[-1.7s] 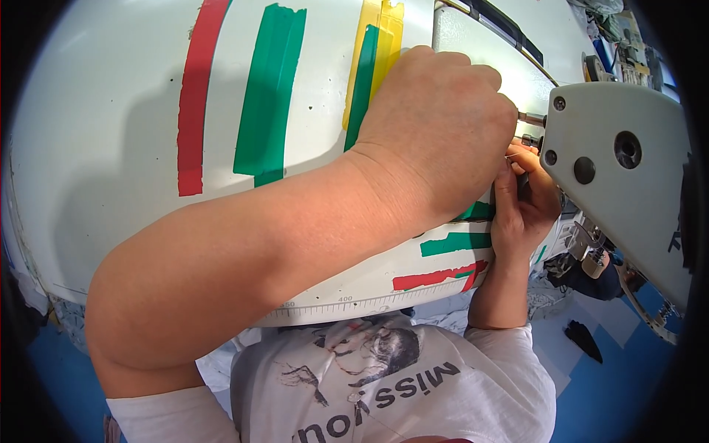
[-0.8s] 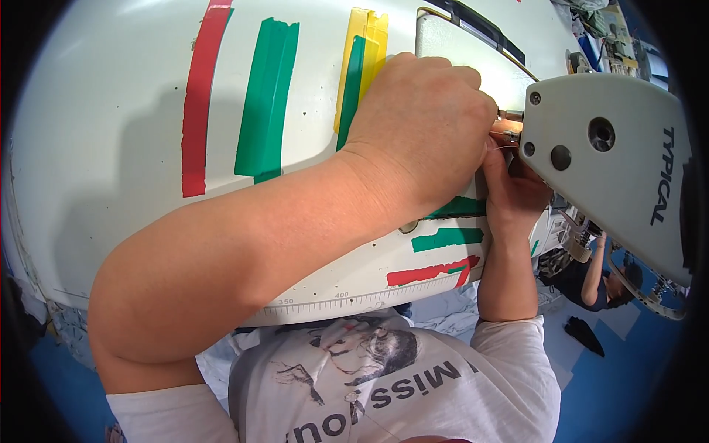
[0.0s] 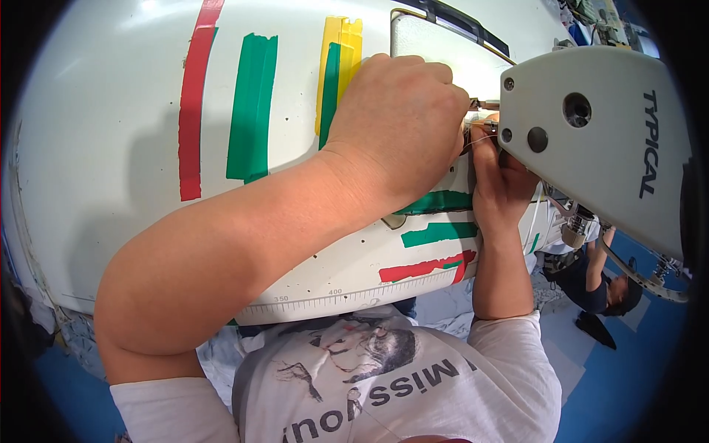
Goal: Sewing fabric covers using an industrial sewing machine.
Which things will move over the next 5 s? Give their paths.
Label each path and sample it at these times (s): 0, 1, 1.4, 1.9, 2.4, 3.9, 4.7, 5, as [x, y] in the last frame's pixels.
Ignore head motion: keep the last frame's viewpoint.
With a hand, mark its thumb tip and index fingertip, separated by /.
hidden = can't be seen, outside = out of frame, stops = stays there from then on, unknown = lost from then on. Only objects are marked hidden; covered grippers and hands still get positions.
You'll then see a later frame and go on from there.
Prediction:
white sewing thread: [479, 141] [483, 139] [485, 140] [486, 140] [488, 141] [487, 143] [455, 121] [455, 131]
left hand: [448, 118]/[440, 121] [446, 120]/[437, 122] [452, 125]/[442, 124] [446, 120]/[438, 121] [448, 122]/[437, 126] [455, 127]/[450, 128] [443, 115]/[435, 122] [437, 129]/[427, 122]
right hand: [473, 137]/[479, 121] [468, 140]/[480, 119] [471, 142]/[478, 120] [470, 145]/[481, 121] [475, 150]/[487, 121] [471, 153]/[489, 120] [472, 146]/[489, 135] [471, 139]/[471, 126]

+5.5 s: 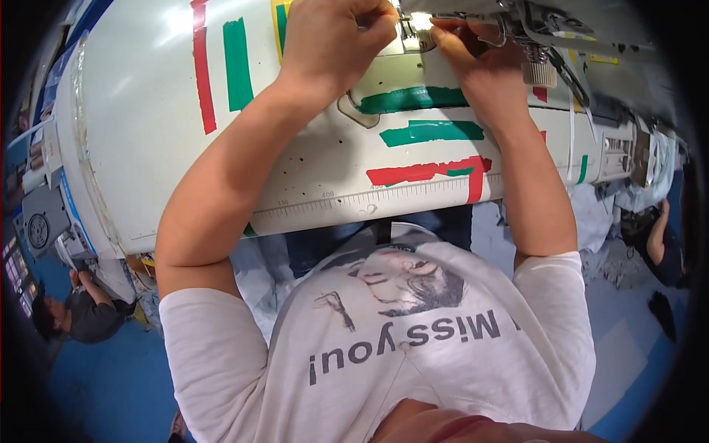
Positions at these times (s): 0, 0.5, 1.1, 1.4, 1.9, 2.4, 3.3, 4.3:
white sewing thread: [414, 27] [432, 30] [434, 31] [436, 30] [440, 31] [434, 25] [429, 29] hidden
left hand: [384, 20]/[373, 22] [398, 22]/[395, 23] [399, 24]/[397, 28] [400, 25]/[398, 28] [402, 24]/[398, 30] [405, 24]/[401, 28] [398, 28]/[397, 27] [336, 171]/[335, 153]
right hand: [435, 40]/[435, 30] [446, 51]/[455, 52] [445, 49]/[453, 45] [446, 51]/[452, 43] [450, 51]/[453, 43] [436, 45]/[440, 23] [463, 54]/[468, 43] [567, 81]/[576, 64]

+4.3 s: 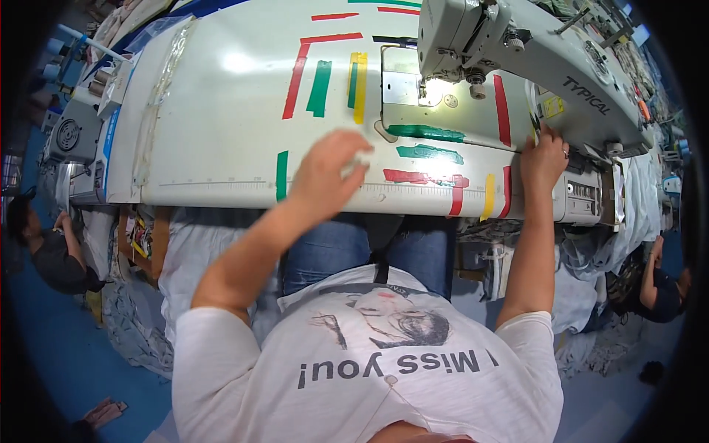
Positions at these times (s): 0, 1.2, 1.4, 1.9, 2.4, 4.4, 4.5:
pale printed fabric cover: [211, 257] [219, 296] [238, 306] [224, 292] [262, 274] [242, 288] [241, 289]
left hand: [363, 167]/[366, 153] [245, 300]/[240, 290] [288, 371]/[287, 360] [250, 236]/[244, 228] [262, 209]/[257, 199] [244, 228]/[243, 226] [243, 231]/[242, 231]
right hand: [531, 139]/[537, 125] [431, 194]/[431, 173] [391, 200]/[382, 180] [360, 239]/[346, 222] [363, 253]/[354, 238] [346, 263]/[337, 249] [343, 263]/[333, 249]

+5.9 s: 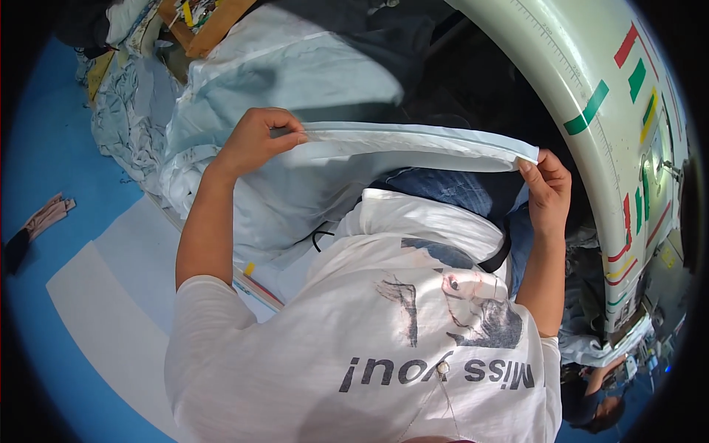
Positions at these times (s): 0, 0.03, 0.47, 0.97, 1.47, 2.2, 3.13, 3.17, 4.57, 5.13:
pale printed fabric cover: [321, 172] [319, 172] [305, 177] [334, 183] [633, 287] [579, 203] [548, 175] [548, 174] [618, 208] [611, 205]
left hand: [302, 139]/[299, 138] [299, 137]/[296, 136] [281, 122]/[277, 124] [235, 123]/[234, 118] unknown
right hand: [523, 163]/[521, 162] [524, 162]/[522, 162] [529, 161]/[526, 160] [536, 194]/[536, 198] [622, 399]/[633, 385] [606, 259]/[602, 261] [605, 270]/[603, 276] [605, 270]/[603, 276] [642, 206]/[649, 202] [646, 179]/[644, 179]

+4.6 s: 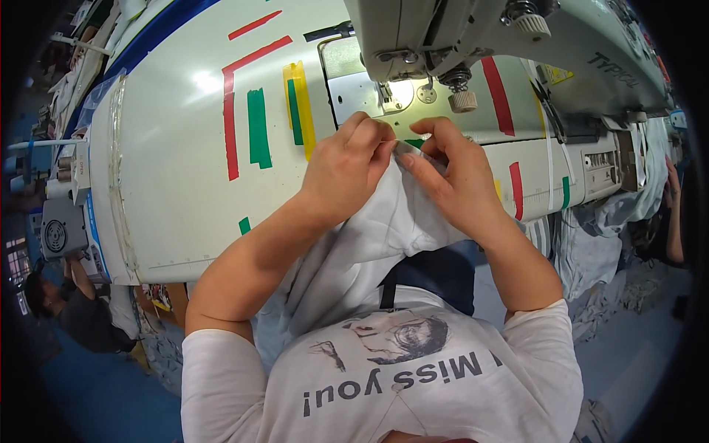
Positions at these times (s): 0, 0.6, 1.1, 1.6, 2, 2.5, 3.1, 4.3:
pale printed fabric cover: [371, 233] [397, 208] [396, 198] [397, 200] [389, 197] [390, 198] [393, 207] hidden
left hand: [387, 146]/[384, 137] [376, 103]/[368, 106] [372, 97]/[367, 100] [370, 93]/[365, 95] [368, 86]/[363, 89] [367, 81]/[361, 84] [383, 150]/[391, 109] unknown
right hand: [416, 159]/[426, 132] [419, 101]/[426, 96] [425, 102]/[428, 90] [423, 99]/[424, 87] [416, 96]/[426, 86] [426, 93]/[418, 76] [446, 97]/[451, 82] [448, 82]/[460, 66]

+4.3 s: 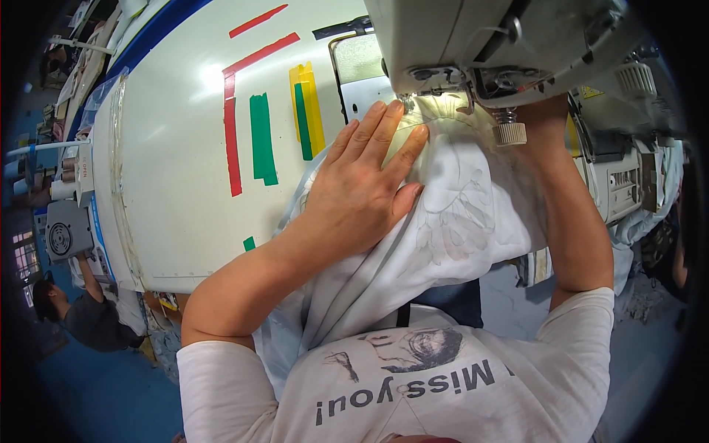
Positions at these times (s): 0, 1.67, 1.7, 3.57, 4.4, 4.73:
pale printed fabric cover: hidden [414, 223] [414, 222] [294, 188] [261, 169] [302, 207]
right hand: [477, 92]/[492, 73] [478, 106]/[485, 112] [478, 106]/[484, 112] [437, 304]/[431, 281] [421, 321]/[412, 302] [442, 310]/[414, 269]

